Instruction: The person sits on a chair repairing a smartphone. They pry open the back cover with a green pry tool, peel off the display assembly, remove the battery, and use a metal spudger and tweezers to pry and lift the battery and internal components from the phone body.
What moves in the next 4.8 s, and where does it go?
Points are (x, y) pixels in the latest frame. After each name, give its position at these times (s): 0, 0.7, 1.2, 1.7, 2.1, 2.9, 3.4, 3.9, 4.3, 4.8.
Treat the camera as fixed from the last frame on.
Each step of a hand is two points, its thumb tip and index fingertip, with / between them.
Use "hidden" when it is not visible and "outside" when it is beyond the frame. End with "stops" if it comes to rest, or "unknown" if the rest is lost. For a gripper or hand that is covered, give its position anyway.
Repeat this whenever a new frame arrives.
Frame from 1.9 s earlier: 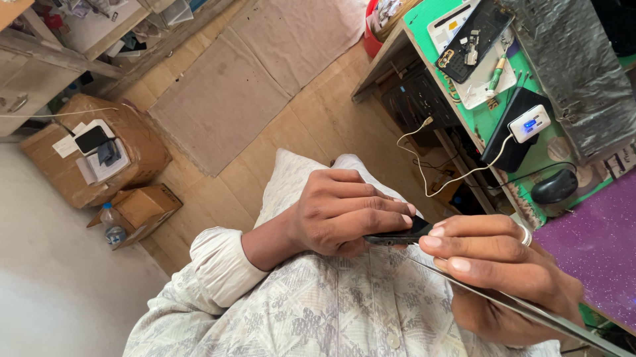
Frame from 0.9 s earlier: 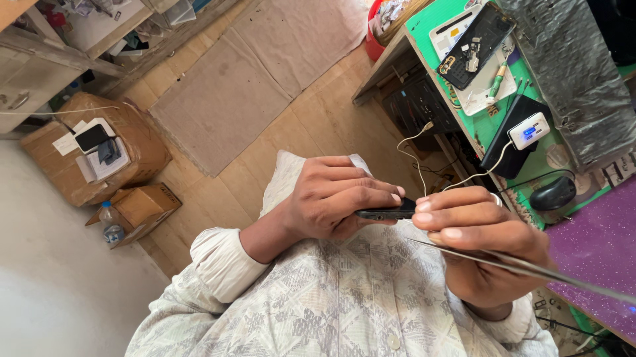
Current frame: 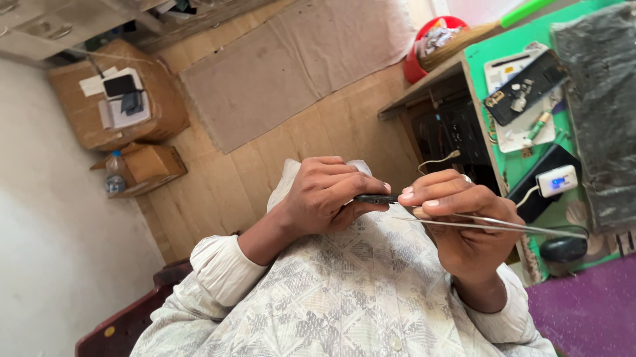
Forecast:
opened smartphone with exposed battery: (376, 199) (344, 200) (332, 185) (293, 177) (374, 228) (374, 277) (375, 278) (373, 278) (372, 277) (368, 275)
metal tweezers: (487, 224) (448, 209) (478, 177) (476, 186) (498, 275) outside outside outside (486, 350) (482, 354)
left hand: (386, 211)/(384, 191) (360, 210)/(354, 195) (348, 163)/(342, 160) (316, 144)/(311, 149) (385, 243)/(379, 227) (373, 286)/(375, 268) (358, 268)/(373, 265) (352, 266)/(371, 264) (349, 267)/(369, 261) (356, 270)/(370, 261)
right hand: (420, 210)/(431, 202) (385, 208)/(395, 195) (429, 164)/(444, 164) (433, 173)/(444, 172) (446, 250)/(468, 242) (413, 302)/(437, 303) (405, 305)/(428, 304) (403, 301)/(424, 305) (405, 296)/(426, 303) (400, 295)/(419, 300)

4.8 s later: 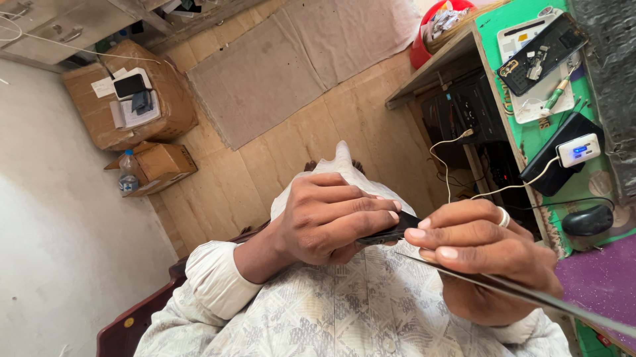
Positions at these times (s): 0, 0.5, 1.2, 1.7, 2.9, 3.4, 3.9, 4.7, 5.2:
opened smartphone with exposed battery: (390, 229) (378, 220) (350, 160) (315, 158) (379, 160) (427, 216) (393, 187) (337, 120) (370, 188)
metal tweezers: (517, 291) (504, 267) (530, 199) (475, 156) (520, 143) (527, 182) (539, 248) (401, 149) (413, 180)
left hand: (376, 226)/(391, 214) (388, 230)/(383, 210) (356, 152)/(345, 153) (344, 128)/(330, 137) (390, 150)/(381, 144) (409, 222)/(428, 212) (374, 193)/(395, 180) (308, 82)/(317, 74) (346, 187)/(360, 161)
right hand: (425, 244)/(446, 241) (419, 240)/(440, 231) (476, 164)/(501, 164) (429, 150)/(437, 138) (471, 146)/(479, 142) (502, 274)/(536, 256) (514, 252)/(528, 220) (367, 161)/(369, 161) (381, 189)/(374, 181)

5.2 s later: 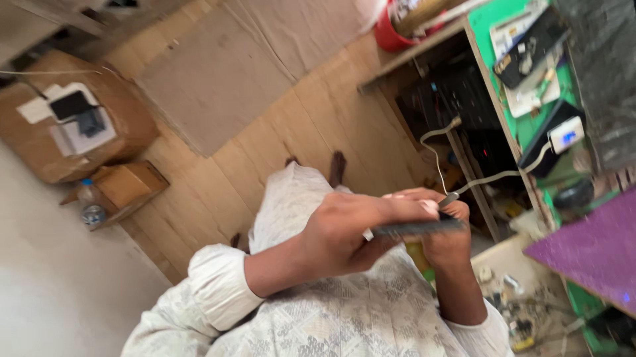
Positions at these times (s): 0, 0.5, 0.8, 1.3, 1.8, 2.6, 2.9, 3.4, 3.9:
opened smartphone with exposed battery: (415, 224) (472, 318) outside (446, 302) (448, 325) (489, 327) outside outside outside
metal tweezers: (446, 201) (480, 266) (514, 328) (482, 333) (511, 330) hidden hidden hidden hidden
left hand: (405, 237)/(422, 213) (462, 338)/(506, 340) outside (449, 280)/(450, 272) (457, 302)/(455, 297) (486, 314)/(482, 305) (496, 354)/(497, 335) outside outside
right hand: (415, 214)/(403, 204) (440, 258)/(436, 246) (471, 321)/(467, 304) (479, 328)/(479, 315) (514, 326)/(525, 324) outside/(490, 340) outside/(540, 342) outside outside

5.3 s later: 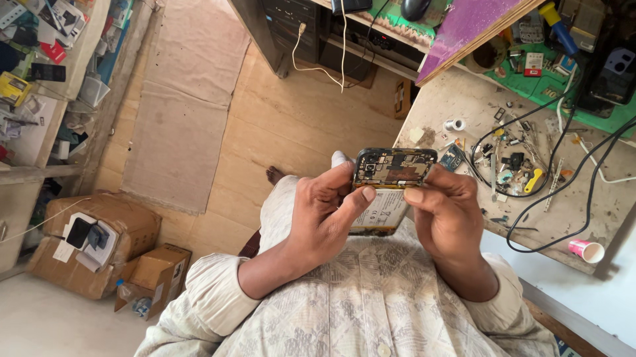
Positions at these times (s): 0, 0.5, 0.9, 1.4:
opened smartphone with exposed battery: (388, 191) (379, 185) (369, 173) (372, 166)
left hand: (369, 188)/(374, 182) (365, 179)/(371, 174) (356, 161)/(366, 158) (366, 174)/(365, 142)
right hand: (413, 194)/(403, 176) (407, 183)/(393, 163) (388, 184)/(382, 173) (388, 188)/(375, 178)

